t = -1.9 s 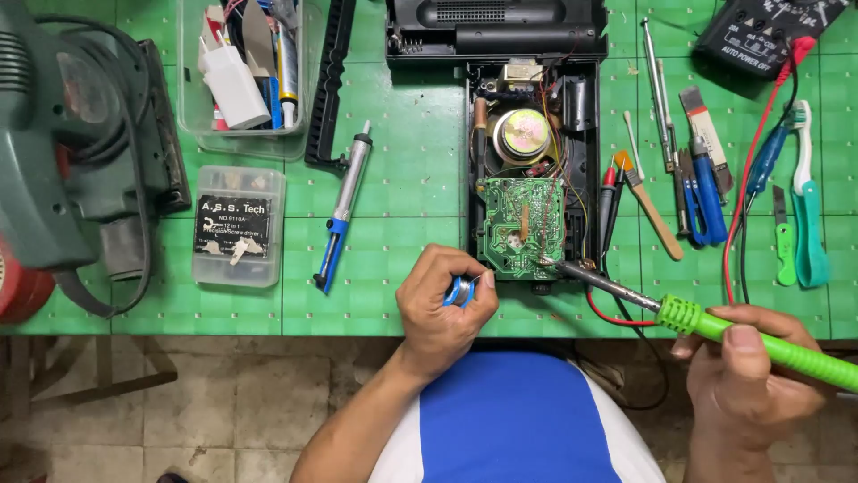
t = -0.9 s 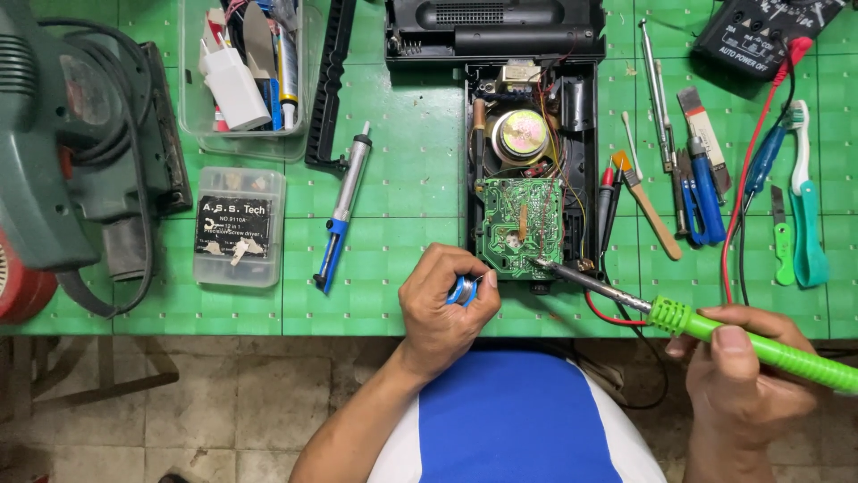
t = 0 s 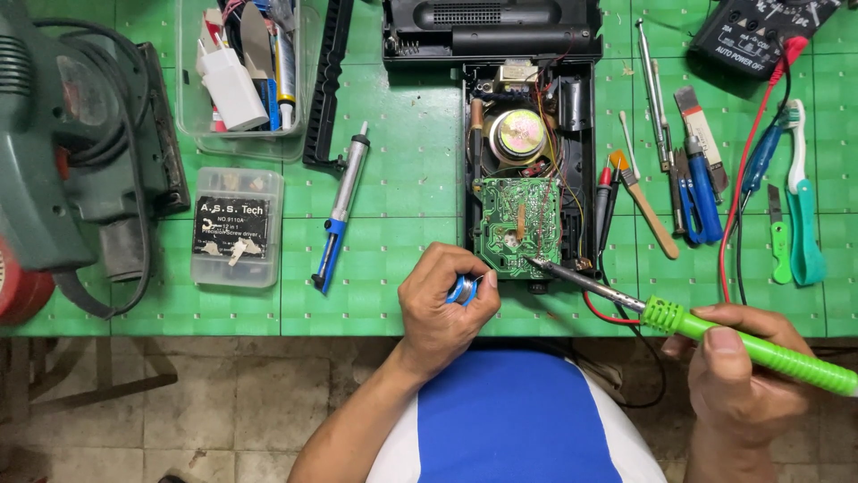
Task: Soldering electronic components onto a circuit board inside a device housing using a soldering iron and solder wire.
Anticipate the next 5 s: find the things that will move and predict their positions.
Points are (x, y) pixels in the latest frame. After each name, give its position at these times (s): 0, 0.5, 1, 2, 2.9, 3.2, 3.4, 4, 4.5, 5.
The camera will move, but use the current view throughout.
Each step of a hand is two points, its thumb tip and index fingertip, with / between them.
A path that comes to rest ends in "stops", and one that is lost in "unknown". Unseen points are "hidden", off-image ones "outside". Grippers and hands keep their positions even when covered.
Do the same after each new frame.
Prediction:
right hand: (713, 330)/(709, 316) (713, 335)/(708, 314) (728, 337)/(723, 320) (715, 333)/(709, 317) (715, 335)/(709, 319) (715, 335)/(708, 317) (714, 335)/(709, 317) (714, 336)/(708, 317) (728, 340)/(723, 323) (720, 338)/(716, 322)

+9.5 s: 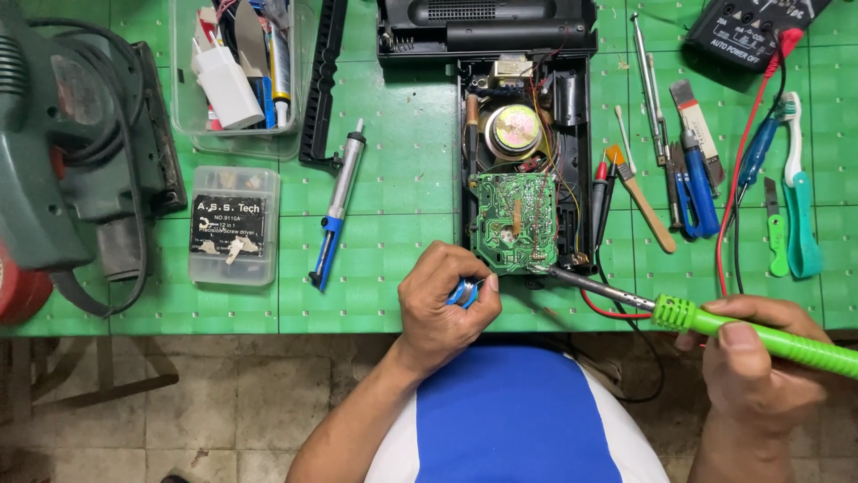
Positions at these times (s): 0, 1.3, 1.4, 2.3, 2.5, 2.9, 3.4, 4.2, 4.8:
green-handled soldering iron: (690, 318) (681, 318) (679, 318) (693, 320) (705, 320) (717, 333) (710, 337) (703, 337) (692, 331)
blue spool of solder wire: (464, 293) (468, 291) (468, 291) (460, 288) (459, 288) (475, 307) (480, 307) stops
left hand: (491, 271)/(485, 279) (493, 271)/(488, 276) (491, 271)/(488, 277) (485, 268)/(482, 273) (486, 268)/(482, 273) (505, 287)/(497, 289) stops
right hand: (726, 329)/(719, 315) (715, 328)/(709, 310) (715, 328)/(707, 310) (727, 330)/(724, 316) (743, 329)/(737, 311) (755, 339)/(748, 325) (753, 348)/(744, 329) (742, 348)/(733, 331) (728, 342)/(720, 326)

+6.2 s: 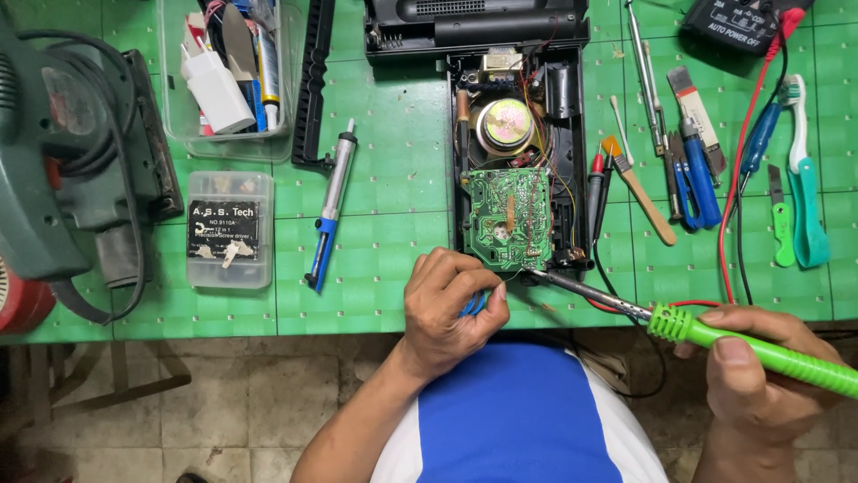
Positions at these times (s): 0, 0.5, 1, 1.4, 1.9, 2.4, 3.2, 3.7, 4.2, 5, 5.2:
green-handled soldering iron: (686, 329) (686, 330) (693, 333) (731, 330) (755, 315) (750, 309) (746, 339) (724, 351) (709, 352) (701, 346) (701, 343)
blue spool of solder wire: (475, 303) (477, 301) (470, 303) (468, 303) (465, 303) (452, 303) (462, 317) (456, 309) (438, 294) (447, 292) (452, 291)
left hand: (499, 280)/(493, 285) (502, 277)/(496, 284) (496, 280)/(490, 283) (492, 281)/(487, 285) (487, 284)/(484, 280) (473, 293)/(465, 285) (478, 312)/(478, 302) (480, 286)/(473, 290) (455, 276)/(450, 273) (471, 268)/(466, 266) (481, 266)/(474, 267)
right hand: (721, 339)/(717, 321) (718, 345)/(714, 320) (730, 345)/(721, 322) (775, 342)/(769, 324) (800, 333)/(792, 312) (798, 318)/(775, 302) (791, 358)/(775, 337) (765, 370)/(754, 350) (747, 368)/(741, 353) (738, 363)/(731, 347) (740, 356)/(732, 344)

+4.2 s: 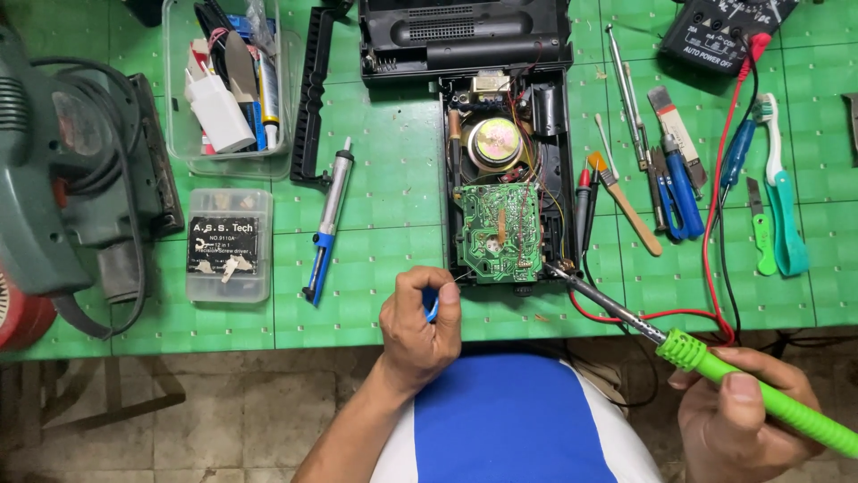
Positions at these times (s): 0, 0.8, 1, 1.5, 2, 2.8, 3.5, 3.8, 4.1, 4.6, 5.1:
green-handled soldering iron: (696, 358) (688, 353) (688, 349) (691, 341) (681, 335) (676, 335) (687, 342) (682, 339) (681, 340) stops
blue spool of solder wire: (432, 305) (440, 301) (445, 301) (460, 299) (467, 299) (471, 300) (478, 304) (482, 302) stops
left hand: (447, 287)/(443, 284) (463, 279)/(459, 277) (472, 276)/(466, 277) (485, 275)/(479, 275) (495, 276)/(486, 279) (499, 277)/(490, 280) (507, 281)/(498, 282) (508, 278)/(499, 281) stops
right hand: (731, 373)/(726, 358) (723, 368)/(717, 353) (724, 361)/(718, 350) (728, 354)/(720, 340) (716, 350)/(710, 336) (710, 345)/(705, 333) (718, 352)/(715, 341) (716, 348)/(712, 336) (717, 352)/(713, 339) (716, 353)/(709, 337) (710, 354)/(708, 340)

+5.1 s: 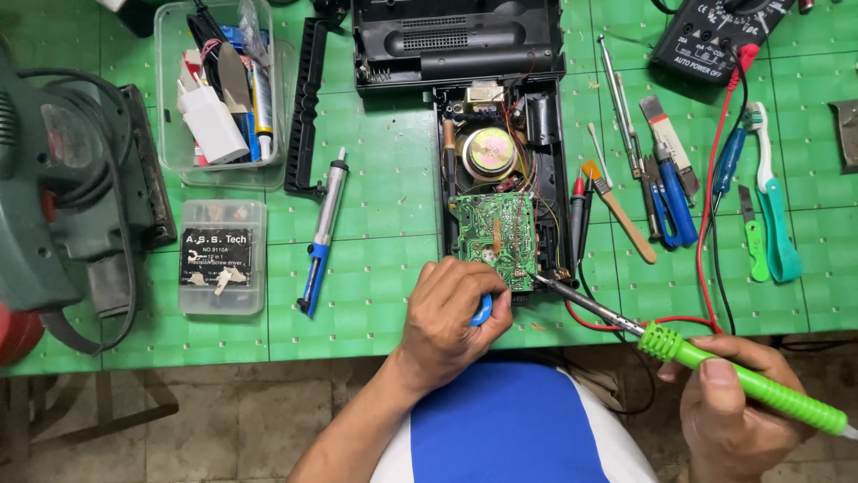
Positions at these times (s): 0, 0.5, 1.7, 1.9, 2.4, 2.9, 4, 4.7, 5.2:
green-handled soldering iron: (674, 350) (679, 350) (683, 350) (683, 350) (724, 333) (703, 343) (717, 321) (722, 276) (738, 282)
blue spool of solder wire: (481, 310) (481, 309) (453, 303) (436, 305) (425, 298) (472, 305) (461, 307) (545, 307) (557, 320)
left hand: (508, 284)/(499, 289) (508, 286)/(499, 289) (482, 283)/(475, 281) (462, 282)/(457, 285) (447, 280)/(442, 279) (502, 281)/(494, 282) (499, 290)/(492, 294) (593, 292)/(583, 296) (607, 305)/(598, 310)
right hand: (708, 362)/(706, 347) (713, 364)/(711, 349) (719, 365)/(716, 348) (717, 362)/(716, 348) (760, 348)/(754, 333) (738, 358)/(734, 341) (759, 339)/(748, 321) (655, 329)/(710, 320) (677, 307)/(725, 328)

